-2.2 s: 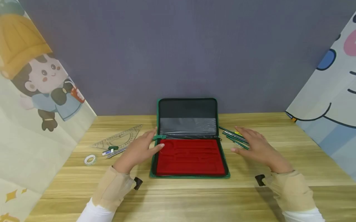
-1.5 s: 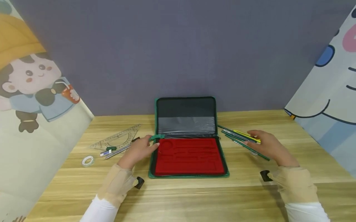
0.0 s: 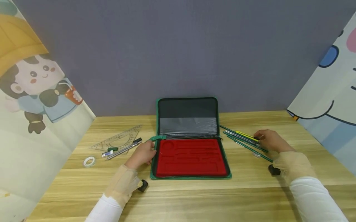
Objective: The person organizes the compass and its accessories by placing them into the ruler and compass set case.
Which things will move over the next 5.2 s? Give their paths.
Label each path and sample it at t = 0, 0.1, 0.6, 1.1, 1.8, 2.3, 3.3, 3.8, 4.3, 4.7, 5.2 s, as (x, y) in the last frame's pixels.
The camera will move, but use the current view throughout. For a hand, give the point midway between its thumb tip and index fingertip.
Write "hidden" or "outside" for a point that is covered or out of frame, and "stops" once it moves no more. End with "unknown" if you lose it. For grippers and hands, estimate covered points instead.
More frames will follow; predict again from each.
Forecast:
yellow utility knife: (249, 137) (249, 137) (248, 135) (247, 135) (244, 133) (240, 134) (229, 133) (219, 134) (212, 136) (208, 139) (202, 142)
right hand: (260, 139) (260, 140) (258, 140) (257, 141) (255, 138) (251, 137) (240, 135) (229, 135) (221, 137) (216, 139) (209, 141)

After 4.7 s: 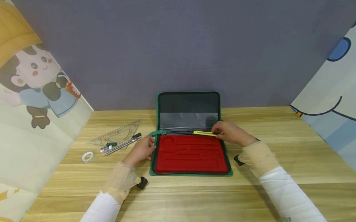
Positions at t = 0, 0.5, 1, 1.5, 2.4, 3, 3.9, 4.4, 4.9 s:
yellow utility knife: (208, 134) (201, 136) (197, 139) stops
right hand: (217, 135) (209, 138) (205, 139) (204, 139) (205, 139) (205, 140) (204, 139) (205, 138) (215, 135)

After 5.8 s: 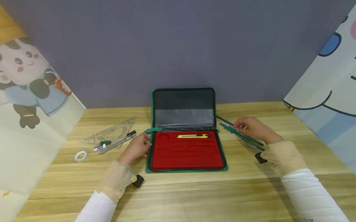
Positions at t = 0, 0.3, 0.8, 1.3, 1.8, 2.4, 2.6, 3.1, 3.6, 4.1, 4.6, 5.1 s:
small clear accessory box: (253, 146) (253, 146) (253, 146) (252, 145) (248, 144) (237, 141) (231, 139) (219, 135) (207, 135) (191, 135) (179, 134) (175, 134)
right hand: (239, 130) (245, 135) (252, 144) (253, 146) (252, 146) (241, 142) (236, 140) (223, 136) (210, 134) (194, 135) (182, 134) (178, 134)

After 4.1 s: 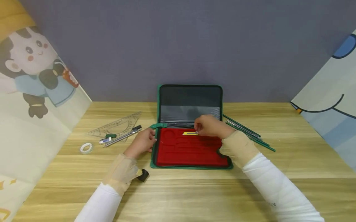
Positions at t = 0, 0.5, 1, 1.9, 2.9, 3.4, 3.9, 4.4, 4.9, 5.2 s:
small clear accessory box: (197, 133) (184, 131) (180, 131) hidden hidden hidden (180, 132) stops
right hand: (199, 133) (187, 132) (183, 131) (181, 130) (179, 129) (180, 133) (188, 132) (206, 129) (227, 129) (240, 129)

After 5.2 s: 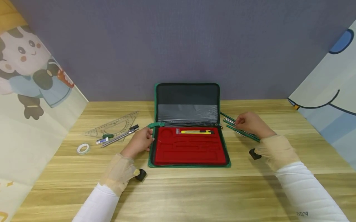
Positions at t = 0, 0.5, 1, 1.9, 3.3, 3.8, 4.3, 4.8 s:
silver metal compass: (233, 123) (233, 123) (233, 123) (241, 126) stops
right hand: (238, 127) (251, 128) (254, 131) (252, 133) stops

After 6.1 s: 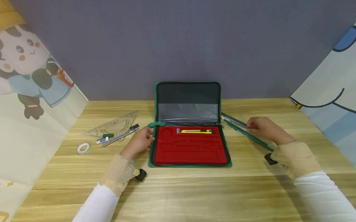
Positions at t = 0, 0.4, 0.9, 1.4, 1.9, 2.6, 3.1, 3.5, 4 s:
silver metal compass: (239, 123) (238, 123) (233, 124) (223, 125) (212, 129) (199, 133) (194, 136) stops
right hand: (251, 130) (252, 130) (245, 130) (237, 130) (226, 132) (211, 135) (207, 137) stops

